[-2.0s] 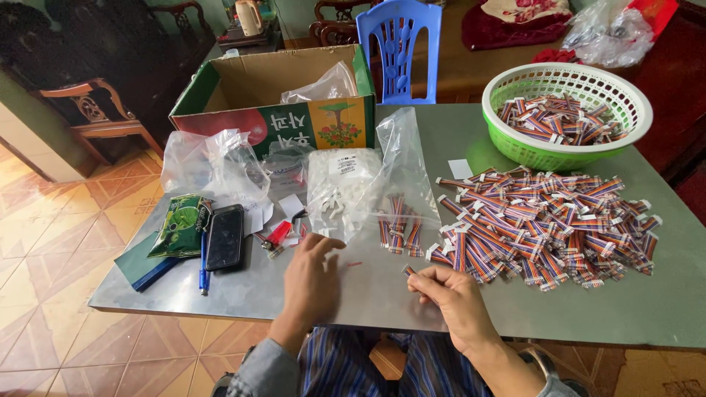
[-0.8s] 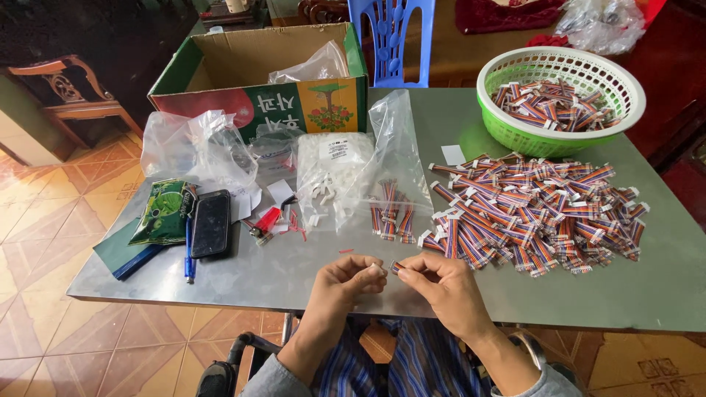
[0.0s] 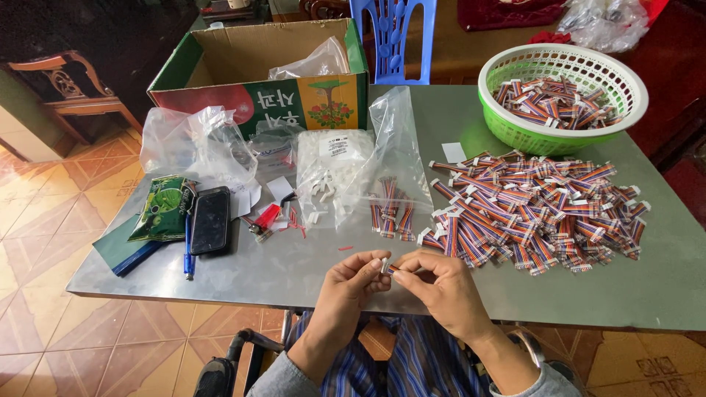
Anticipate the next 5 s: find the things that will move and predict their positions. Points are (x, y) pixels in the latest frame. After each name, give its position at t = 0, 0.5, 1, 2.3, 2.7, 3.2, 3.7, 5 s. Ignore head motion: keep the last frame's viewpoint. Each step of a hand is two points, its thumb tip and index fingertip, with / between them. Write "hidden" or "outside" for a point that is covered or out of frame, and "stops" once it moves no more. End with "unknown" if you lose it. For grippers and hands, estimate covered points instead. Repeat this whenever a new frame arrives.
multicolored ribbon cable: (395, 269) (396, 274) (396, 275) (396, 274) (392, 276) (388, 277) (388, 276) (437, 239)
left hand: (380, 262)/(389, 254) (384, 267)/(392, 262) (384, 275)/(391, 266) (386, 274)/(394, 266) (381, 267)/(387, 275) (385, 271)/(385, 284) (381, 263)/(379, 282) (384, 225)/(385, 227)
right hand: (396, 273)/(396, 284) (395, 276)/(409, 294) (399, 278)/(403, 293) (395, 275)/(398, 289) (389, 276)/(392, 289) (388, 275)/(391, 291) (386, 278)/(392, 293) (434, 245)/(435, 258)

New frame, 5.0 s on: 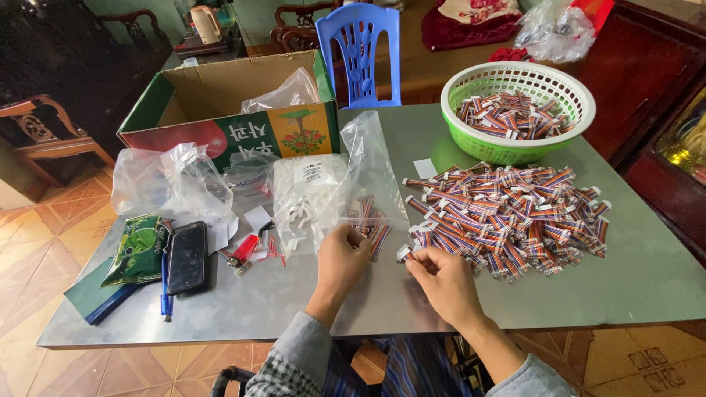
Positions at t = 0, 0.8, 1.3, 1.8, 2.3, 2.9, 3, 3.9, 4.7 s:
multicolored ribbon cable: (363, 234) (377, 268) (380, 275) (371, 315) (379, 330) (370, 282) (369, 281) (361, 290) (377, 275)
left hand: (360, 247)/(361, 249) (372, 293)/(374, 304) (374, 302)/(374, 312) (366, 299)/(360, 295) (372, 298)/(358, 309) (301, 230)/(294, 217) (279, 189)/(274, 174) (323, 209)/(308, 231) (335, 266)/(334, 255)
right hand: (409, 262)/(412, 275) (370, 284)/(370, 287) (368, 292)/(371, 306) (358, 302)/(368, 316) (363, 312)/(371, 323) (370, 287)/(371, 295) (369, 287)/(369, 295) (363, 293)/(368, 303) (377, 281)/(379, 286)

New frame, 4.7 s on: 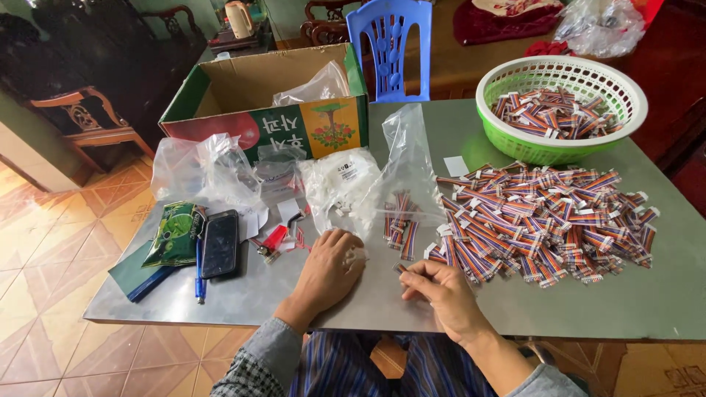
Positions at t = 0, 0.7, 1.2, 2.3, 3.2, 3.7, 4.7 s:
multicolored ribbon cable: (404, 271) (411, 268) (410, 272) (402, 284) (404, 293) (404, 296) (400, 291)
small white connector: hidden hidden (365, 258) (391, 277) (395, 290) stops
left hand: (362, 260)/(361, 249) (377, 257)/(363, 245) (376, 256)/(372, 255) (387, 275)/(392, 270) (391, 288)/(396, 283) stops
right hand: (403, 278)/(405, 283) (410, 275)/(409, 279) (409, 277)/(407, 283) (405, 287)/(402, 298) (405, 293)/(411, 312) (402, 298)/(407, 310) (396, 290)/(402, 305)

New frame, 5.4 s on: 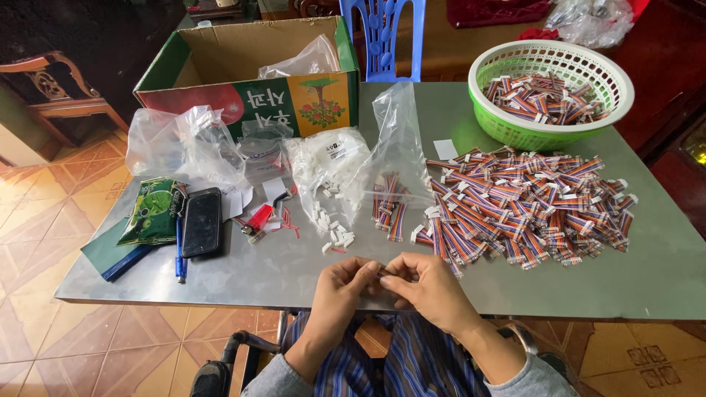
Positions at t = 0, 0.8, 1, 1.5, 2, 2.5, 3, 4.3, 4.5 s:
multicolored ribbon cable: (386, 272) (383, 272) (383, 272) (402, 264) (429, 236) (426, 236) hidden hidden hidden
multicolored ribbon cable: (397, 222) (397, 222) (397, 222) (397, 222) (400, 215) (394, 230) (402, 243) (391, 309) (396, 313)
left hand: (376, 264)/(382, 277) (377, 261)/(376, 280) (376, 262)/(374, 280) (397, 256)/(393, 272) (392, 241)/(400, 239) (385, 252)/(386, 248) (396, 265)/(384, 253) (389, 282)/(381, 284) (392, 279)/(377, 289)
right hand: (381, 279)/(384, 286) (379, 275)/(386, 287) (379, 273)/(388, 289) (400, 267)/(403, 283) (432, 243)/(433, 257) (430, 236)/(428, 249) (391, 263)/(389, 270) (382, 289)/(394, 303) (383, 291)/(396, 304)

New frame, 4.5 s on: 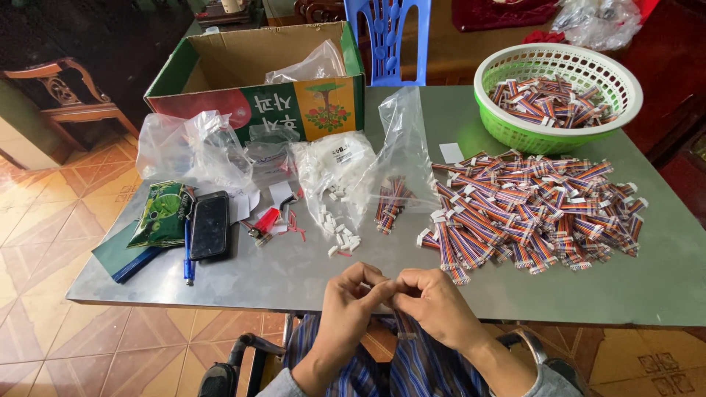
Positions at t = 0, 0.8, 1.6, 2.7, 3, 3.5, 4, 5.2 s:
multicolored ribbon cable: (403, 316) (399, 267) (395, 267) (399, 271) stops
small white connector: (332, 250) (326, 245) (381, 260) (390, 268) stops
left hand: (398, 283)/(383, 293) (327, 248)/(327, 249) (376, 258)/(384, 250) (385, 265)/(391, 260) (386, 272)/(391, 263) (385, 272)/(390, 266) (388, 272)/(394, 266) (383, 273)/(394, 270)
right hand: (389, 295)/(402, 308) (398, 270)/(402, 284) (396, 270)/(393, 281) (398, 273)/(407, 291) (398, 275)/(404, 288) (400, 273)/(403, 285) (399, 273)/(398, 283) (395, 275)/(398, 286)

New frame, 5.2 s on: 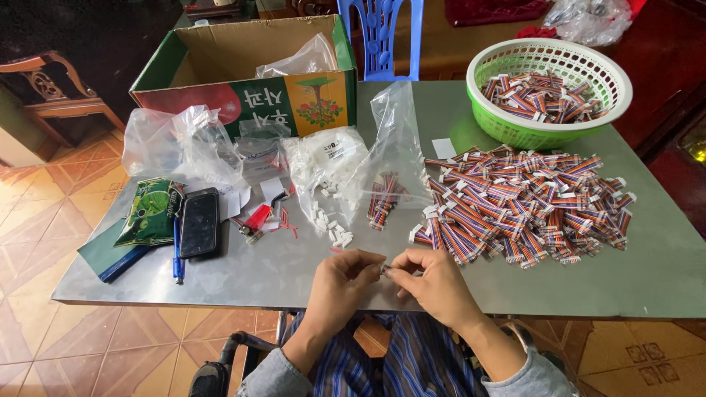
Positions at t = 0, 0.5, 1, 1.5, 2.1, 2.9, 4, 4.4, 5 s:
multicolored ribbon cable: (389, 269) (383, 270) (384, 267) (383, 267) (426, 234) hidden hidden hidden hidden
multicolored ribbon cable: hidden hidden hidden hidden (381, 210) (373, 229) (389, 279) (381, 292) (385, 302)
left hand: (376, 268)/(387, 266) (376, 263)/(376, 274) (378, 257)/(374, 277) (377, 257)/(377, 274) (391, 222)/(370, 212) (370, 247)/(362, 231) (388, 299)/(376, 275) (378, 267)/(378, 275) (381, 275)/(380, 278)
right hand: (387, 270)/(391, 281) (381, 271)/(383, 282) (381, 271)/(384, 279) (381, 268)/(382, 280) (424, 237)/(426, 252) (440, 213)/(443, 204) (381, 272)/(384, 277) (371, 279)/(381, 295) (374, 285)/(388, 300)

